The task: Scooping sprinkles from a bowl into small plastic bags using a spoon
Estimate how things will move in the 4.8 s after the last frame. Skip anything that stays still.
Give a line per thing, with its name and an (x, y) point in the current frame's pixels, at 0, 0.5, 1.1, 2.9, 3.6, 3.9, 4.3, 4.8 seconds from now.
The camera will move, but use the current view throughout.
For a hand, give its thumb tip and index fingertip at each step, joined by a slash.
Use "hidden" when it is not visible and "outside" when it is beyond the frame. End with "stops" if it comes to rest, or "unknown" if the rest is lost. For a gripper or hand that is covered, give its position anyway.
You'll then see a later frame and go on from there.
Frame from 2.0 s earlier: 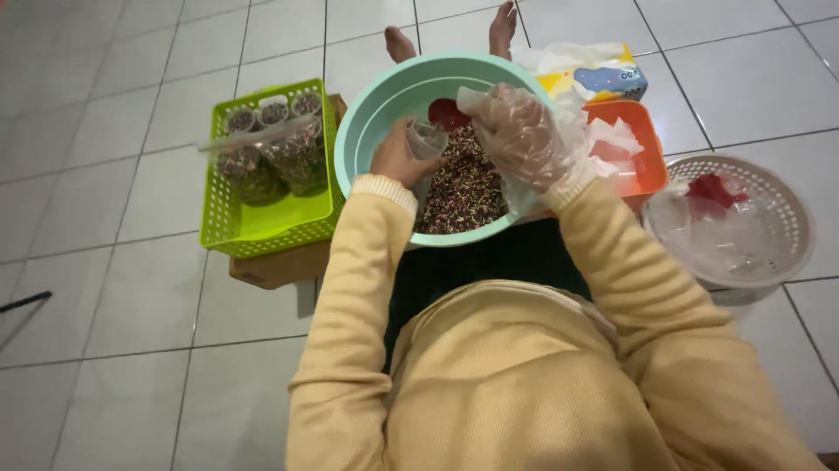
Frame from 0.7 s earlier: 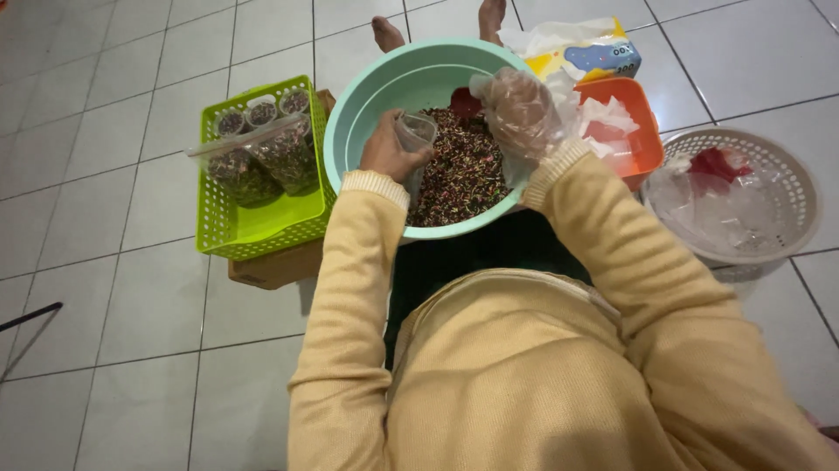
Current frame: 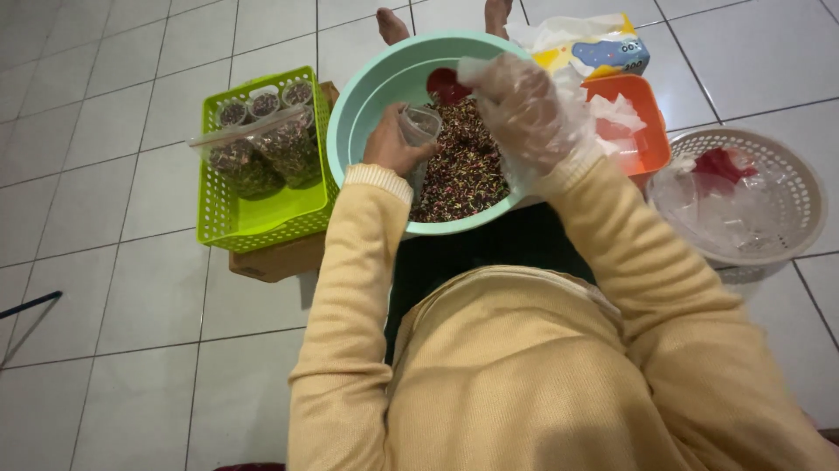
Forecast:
red plastic spoon: (451, 86) (486, 117) (445, 90) (469, 98) (483, 97) (490, 98) (480, 113) (443, 89)
right hand: (484, 76)/(476, 70) (510, 91)/(498, 107) (485, 74)/(475, 75) (528, 72)/(508, 75) (496, 101)/(486, 98) (510, 76)/(508, 84) (514, 92)/(499, 97) (485, 80)/(468, 76)

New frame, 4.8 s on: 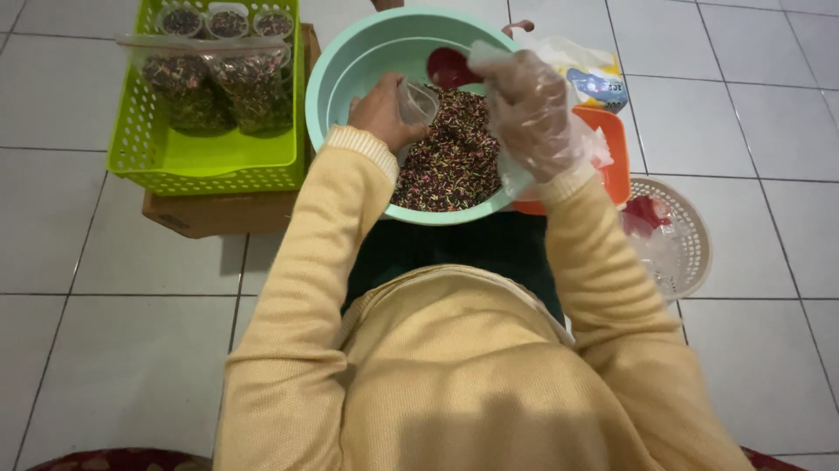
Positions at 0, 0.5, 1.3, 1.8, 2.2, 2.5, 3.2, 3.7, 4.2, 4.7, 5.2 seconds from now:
red plastic spoon: (455, 69) (469, 108) (473, 83) (478, 93) (465, 67) (477, 99) (480, 108) (450, 60) (478, 105) (476, 81) (480, 89)
right hand: (499, 73)/(484, 63) (511, 92)/(494, 99) (502, 76)/(490, 82) (502, 102)/(504, 82) (502, 72)/(484, 67) (505, 84)/(492, 83) (513, 99)/(508, 94) (488, 71)/(496, 65) (506, 94)/(499, 94) (506, 74)/(493, 74) (512, 79)/(499, 80)

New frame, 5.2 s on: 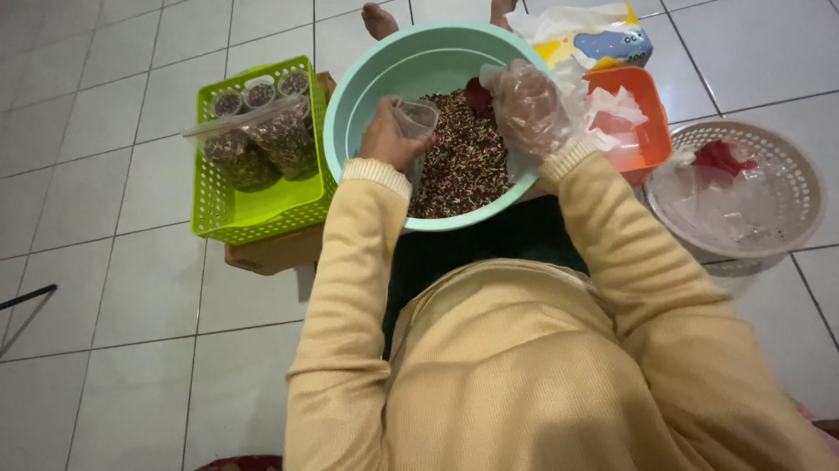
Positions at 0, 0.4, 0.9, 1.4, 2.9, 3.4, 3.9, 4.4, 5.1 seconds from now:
red plastic spoon: (478, 94) (482, 108) (437, 81) (478, 112) (441, 85) (470, 117) (434, 92) (477, 114) (452, 72)
right hand: (507, 75)/(495, 80) (502, 87)/(495, 90) (485, 82)/(497, 65) (499, 94)/(489, 94) (484, 67)/(464, 68) (494, 110)/(485, 101) (478, 73)/(461, 75) (501, 98)/(485, 104) (488, 57)/(469, 62)

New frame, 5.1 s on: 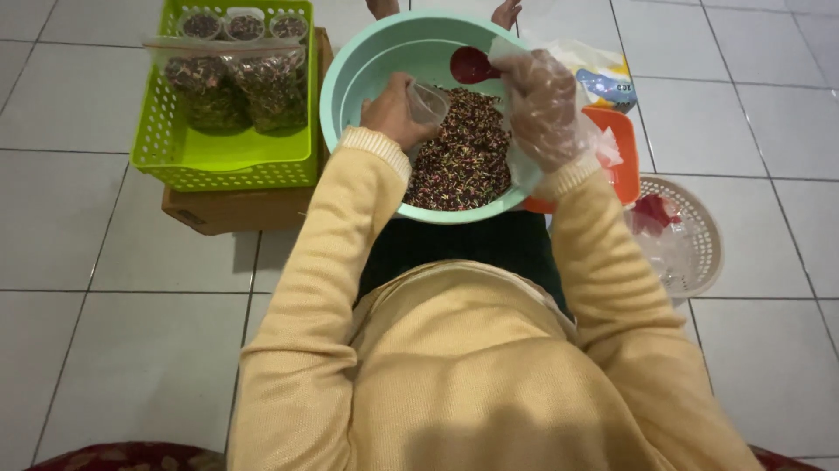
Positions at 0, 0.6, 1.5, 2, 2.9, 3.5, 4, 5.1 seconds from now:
red plastic spoon: (475, 65) (476, 109) (495, 96) (488, 71) (475, 75) (510, 105) (495, 75) (492, 92)
right hand: (513, 62)/(494, 61) (512, 88)/(499, 79) (539, 86)/(522, 83) (521, 77)/(513, 69) (522, 75)/(506, 60) (533, 110)/(537, 88) (525, 66)/(506, 64) (525, 77)/(505, 78)

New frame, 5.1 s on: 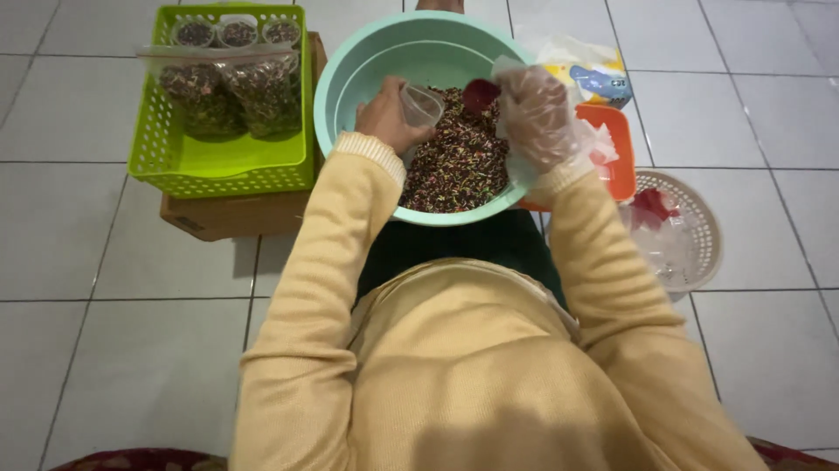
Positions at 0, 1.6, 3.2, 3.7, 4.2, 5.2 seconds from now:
red plastic spoon: (482, 94) (482, 106) (489, 99) (475, 74) (486, 98) (477, 108)
right hand: (515, 78)/(496, 80) (511, 91)/(503, 92) (525, 102)/(524, 89) (522, 110)/(520, 119) (488, 111)/(482, 111) (508, 102)/(491, 90)

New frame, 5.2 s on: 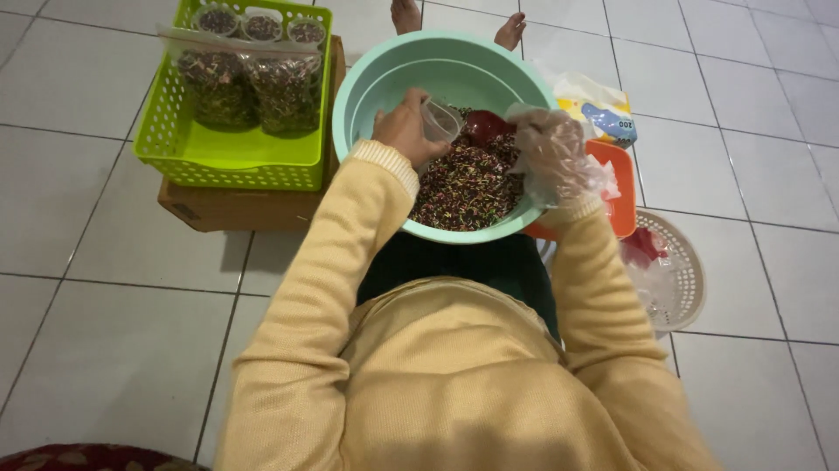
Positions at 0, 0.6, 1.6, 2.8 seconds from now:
red plastic spoon: (489, 127) (497, 108) (496, 115) (485, 126)
right hand: (520, 124)/(505, 111) (531, 108)/(514, 103) (526, 117)/(509, 117) (522, 117)/(504, 131)

